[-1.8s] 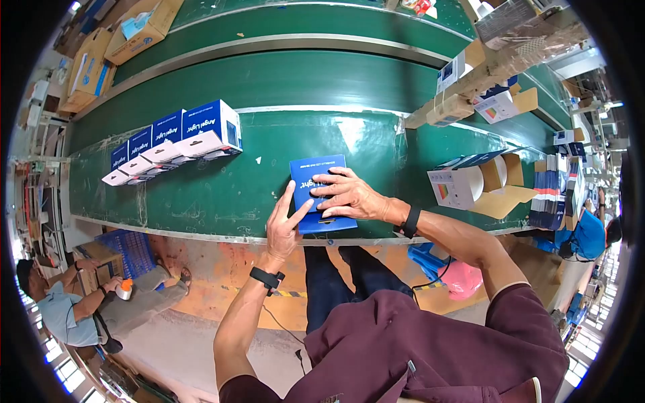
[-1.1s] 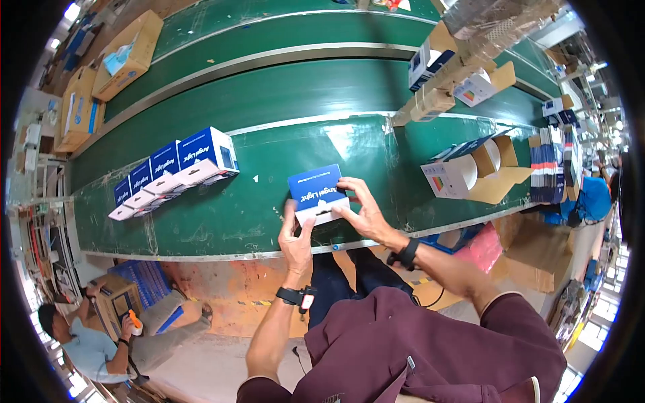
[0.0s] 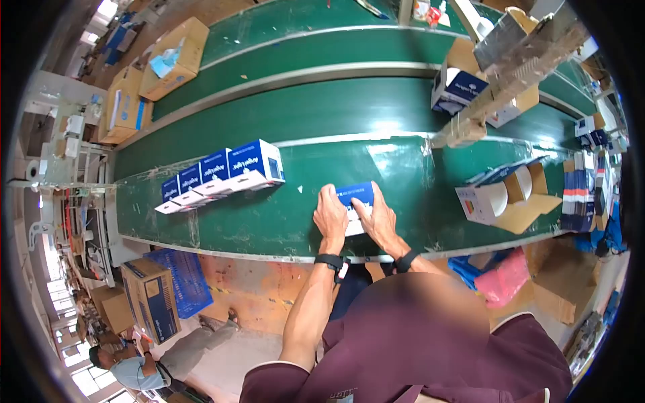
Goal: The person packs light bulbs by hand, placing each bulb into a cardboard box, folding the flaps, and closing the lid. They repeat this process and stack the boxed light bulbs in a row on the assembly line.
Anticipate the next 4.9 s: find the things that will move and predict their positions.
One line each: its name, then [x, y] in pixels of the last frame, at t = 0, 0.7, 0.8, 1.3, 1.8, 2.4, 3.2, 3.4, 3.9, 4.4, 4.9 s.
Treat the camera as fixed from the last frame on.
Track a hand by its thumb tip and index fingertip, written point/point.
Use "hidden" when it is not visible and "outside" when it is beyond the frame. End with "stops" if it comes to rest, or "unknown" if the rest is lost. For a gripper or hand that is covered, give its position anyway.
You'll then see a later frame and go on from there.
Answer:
blue and white light bulb box: [354, 206] [268, 163] [262, 164] [255, 164] stops
blue and white light bulb box: [459, 83] [459, 83] [459, 83] [419, 79] [376, 231] [354, 217] [357, 210] [355, 209] [354, 205] [358, 204] [359, 212]
left hand: [334, 190]/[331, 187] [299, 148]/[295, 132] [290, 151]/[287, 134] [294, 144]/[276, 119] [372, 241]/[341, 178] [327, 230]/[324, 210] [369, 222]/[363, 225] [365, 221]/[359, 223] [360, 206]/[358, 206] [334, 171]/[334, 166] [350, 243]/[352, 208]
right hand: [355, 202]/[373, 183] [299, 158]/[306, 147] [313, 146]/[319, 133] [418, 96]/[417, 95] [416, 215]/[411, 208] [374, 240]/[373, 230] [370, 227]/[382, 216] [364, 228]/[376, 215] [358, 223]/[370, 207] [361, 220]/[368, 209] [366, 215]/[384, 190]

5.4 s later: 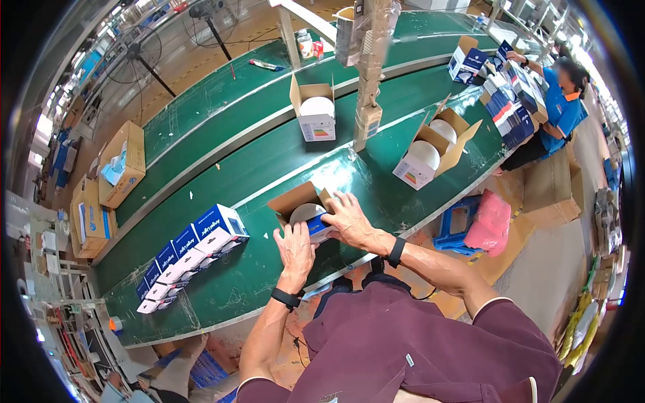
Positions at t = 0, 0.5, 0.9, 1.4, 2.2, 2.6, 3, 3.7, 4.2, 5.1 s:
blue and white light bulb box: [307, 216] [318, 217] [328, 219] [312, 221] [292, 229] [298, 230] [301, 227] [309, 219] [303, 215] [307, 220]
left hand: [313, 243]/[304, 224] [315, 246]/[311, 234] [318, 247]/[313, 242] [307, 251]/[311, 232] [309, 255]/[300, 229] [301, 254]/[293, 237] [301, 254]/[299, 235] [311, 247]/[297, 236] [297, 231]/[284, 228] [297, 237]/[292, 230]
right hand: [331, 234]/[322, 219] [326, 232]/[329, 230] [331, 238]/[330, 233] [309, 226]/[314, 198] [308, 248]/[289, 224] [314, 243]/[301, 237] [317, 237]/[305, 238] [326, 236]/[322, 226] [308, 209]/[316, 187] [312, 222]/[321, 198]

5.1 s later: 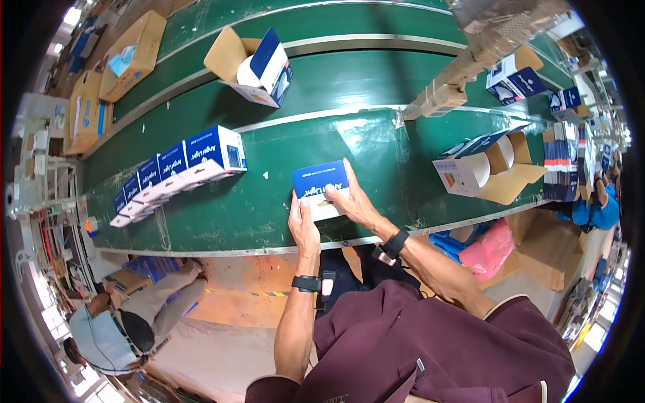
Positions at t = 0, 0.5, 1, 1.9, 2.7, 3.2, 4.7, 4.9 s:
blue and white light bulb box: [321, 189] [299, 167] [225, 155] [235, 152] stops
blue and white light bulb box: [258, 74] [258, 74] [244, 76] [311, 182] [301, 184] [300, 165] [323, 162] [322, 156]
left hand: [302, 200]/[299, 186] [271, 172]/[271, 163] [241, 75]/[223, 66] [359, 161]/[360, 179] [355, 204]/[355, 203] [351, 180]/[349, 176] [326, 215]/[309, 175] [323, 209]/[318, 181]
right hand: [327, 187]/[346, 159] [301, 167]/[318, 143] [239, 146]/[254, 121] [374, 200]/[381, 178] [362, 208]/[373, 189] [357, 207]/[368, 182] [349, 201]/[343, 171] [348, 205]/[343, 175]

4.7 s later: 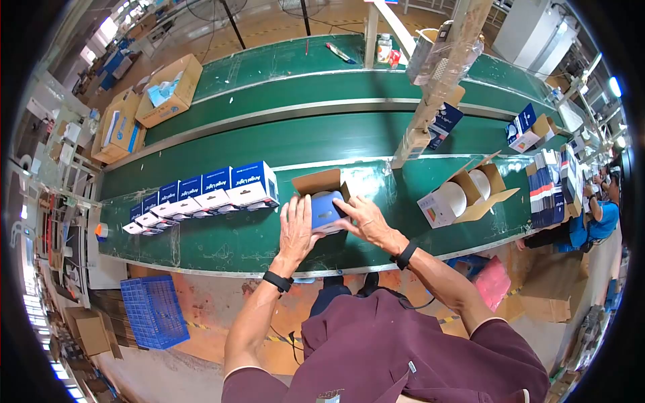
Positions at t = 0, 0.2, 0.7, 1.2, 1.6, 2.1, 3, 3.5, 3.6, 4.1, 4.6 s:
left hand: [322, 236]/[310, 198] [320, 232]/[317, 206] [327, 231]/[328, 224] [331, 232]/[326, 229] [331, 239]/[331, 222] [317, 238]/[321, 212] [314, 236]/[316, 218] [322, 220]/[303, 213] [321, 217]/[304, 209] [311, 196]/[311, 190] [302, 198]/[306, 196]
right hand: [340, 222]/[336, 196] [340, 228]/[336, 202] [347, 221]/[347, 216] [351, 225]/[353, 219] [330, 212]/[333, 186] [330, 207]/[318, 192] [342, 226]/[330, 220] [341, 204]/[348, 190] [340, 208]/[347, 193] [333, 200]/[341, 183] [332, 196]/[338, 183]

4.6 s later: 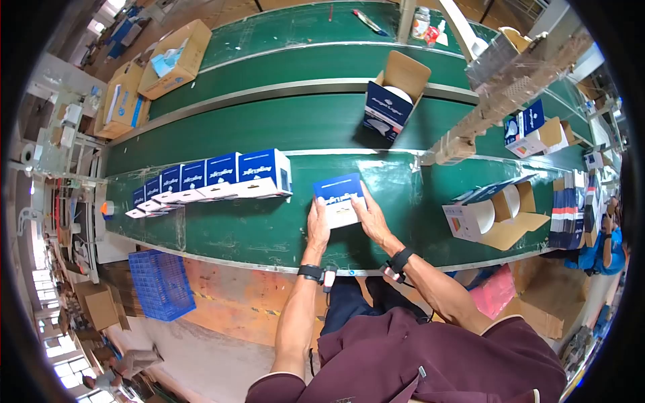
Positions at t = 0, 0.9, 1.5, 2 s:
blue and white light bulb box: [340, 200] [239, 179] hidden hidden
blue and white light bulb box: [392, 103] [392, 103] [392, 103] [356, 193]
left hand: [317, 196]/[323, 190] [191, 220]/[194, 226] [271, 207]/[268, 201] [329, 182]/[328, 170]
right hand: [352, 198]/[360, 180] [244, 175]/[258, 161] [336, 101]/[348, 72] [407, 188]/[390, 177]

